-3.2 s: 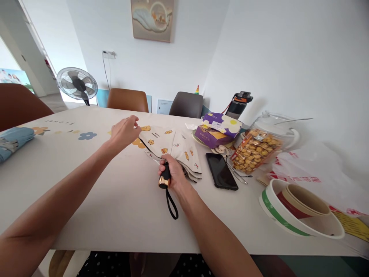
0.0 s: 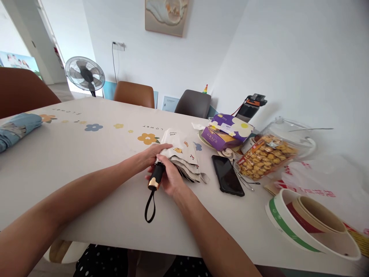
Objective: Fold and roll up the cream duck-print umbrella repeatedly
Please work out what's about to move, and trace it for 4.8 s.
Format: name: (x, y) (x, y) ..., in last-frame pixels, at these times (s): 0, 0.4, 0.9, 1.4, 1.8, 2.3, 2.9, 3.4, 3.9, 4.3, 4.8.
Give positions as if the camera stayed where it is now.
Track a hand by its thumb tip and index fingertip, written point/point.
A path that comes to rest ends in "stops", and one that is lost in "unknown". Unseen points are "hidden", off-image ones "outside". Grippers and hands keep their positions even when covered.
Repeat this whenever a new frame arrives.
cream duck-print folding umbrella: (176, 152) (179, 153) (183, 157) (181, 157) (179, 150) (181, 146) (183, 148) (172, 148) (160, 144) (163, 143) (183, 146)
left hand: (175, 145)/(171, 151) (174, 145)/(170, 148) (180, 156)/(184, 152) (171, 139)/(173, 137) (157, 125)/(159, 120) (147, 128)/(153, 120) (171, 141)/(175, 139) (170, 131)/(169, 130) (158, 121)/(162, 125) (157, 117)/(163, 122) (173, 140)/(173, 145)
right hand: (158, 155)/(155, 160) (160, 161)/(159, 162) (161, 156)/(161, 158) (159, 161)/(163, 162) (160, 157)/(164, 161) (171, 149)/(172, 154) (169, 153)/(171, 157) (156, 160)/(157, 167) (148, 163)/(146, 167) (147, 164)/(145, 170) (160, 155)/(162, 160)

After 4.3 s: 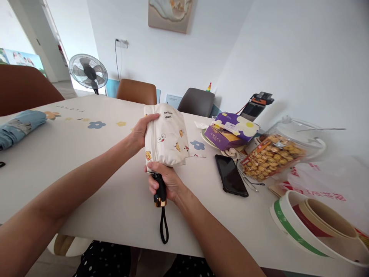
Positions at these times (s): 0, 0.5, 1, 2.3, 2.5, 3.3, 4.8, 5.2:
cream duck-print folding umbrella: (165, 142) (186, 144) (180, 152) (186, 154) (186, 154) (181, 147) (169, 146) (167, 138)
left hand: (160, 115)/(166, 120) (176, 138)/(176, 143) (174, 143)/(171, 150) (174, 148)/(180, 146) (172, 145)/(178, 143) (154, 124)/(152, 128) (168, 127)/(167, 129) (166, 122)/(168, 123)
right hand: (149, 163)/(147, 168) (163, 154)/(164, 159) (162, 153)/(159, 159) (163, 159)/(166, 160) (163, 158)/(166, 160) (171, 149)/(169, 159) (154, 162)/(156, 171) (154, 160)/(150, 162)

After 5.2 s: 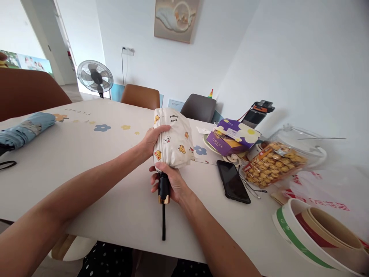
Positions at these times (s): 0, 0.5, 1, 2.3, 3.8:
cream duck-print folding umbrella: (171, 143) (175, 147) (189, 157) (176, 152) (182, 152)
left hand: (171, 128)/(172, 129) (161, 123)/(161, 125) (187, 164)/(191, 151) (154, 145)/(152, 144) (179, 142)/(177, 134)
right hand: (159, 163)/(155, 165) (161, 162)/(162, 169) (166, 163)/(167, 164) (167, 156)/(166, 166) (166, 164)/(167, 169)

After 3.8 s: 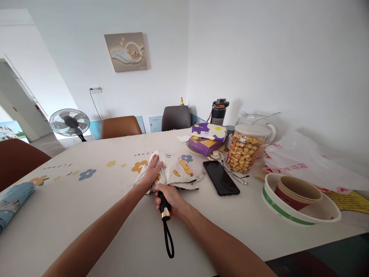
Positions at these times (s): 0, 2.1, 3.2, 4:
cream duck-print folding umbrella: (167, 171) (178, 159) (178, 172) (168, 168)
left hand: (162, 162)/(159, 155) (152, 156)/(152, 156) (170, 168)/(177, 166) (138, 174)/(139, 170)

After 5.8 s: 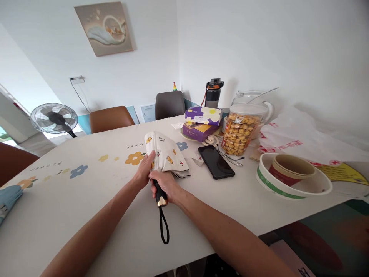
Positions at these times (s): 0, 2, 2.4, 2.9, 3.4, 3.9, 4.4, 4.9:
cream duck-print folding umbrella: (163, 155) (164, 159) (166, 161) (156, 161) (158, 159) (160, 160) stops
left hand: (153, 152)/(157, 155) (187, 168)/(186, 170) (156, 149)/(154, 149) (127, 172)/(128, 170) (121, 174)/(124, 171) (120, 176)/(125, 173) (149, 155)/(151, 152) (147, 155)/(146, 151)

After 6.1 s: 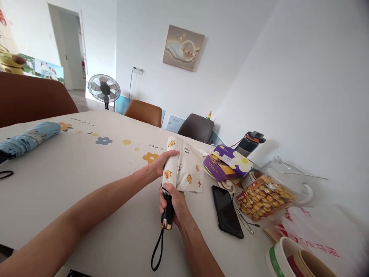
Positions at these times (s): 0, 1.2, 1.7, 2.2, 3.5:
cream duck-print folding umbrella: (180, 167) hidden hidden (179, 176) (179, 173)

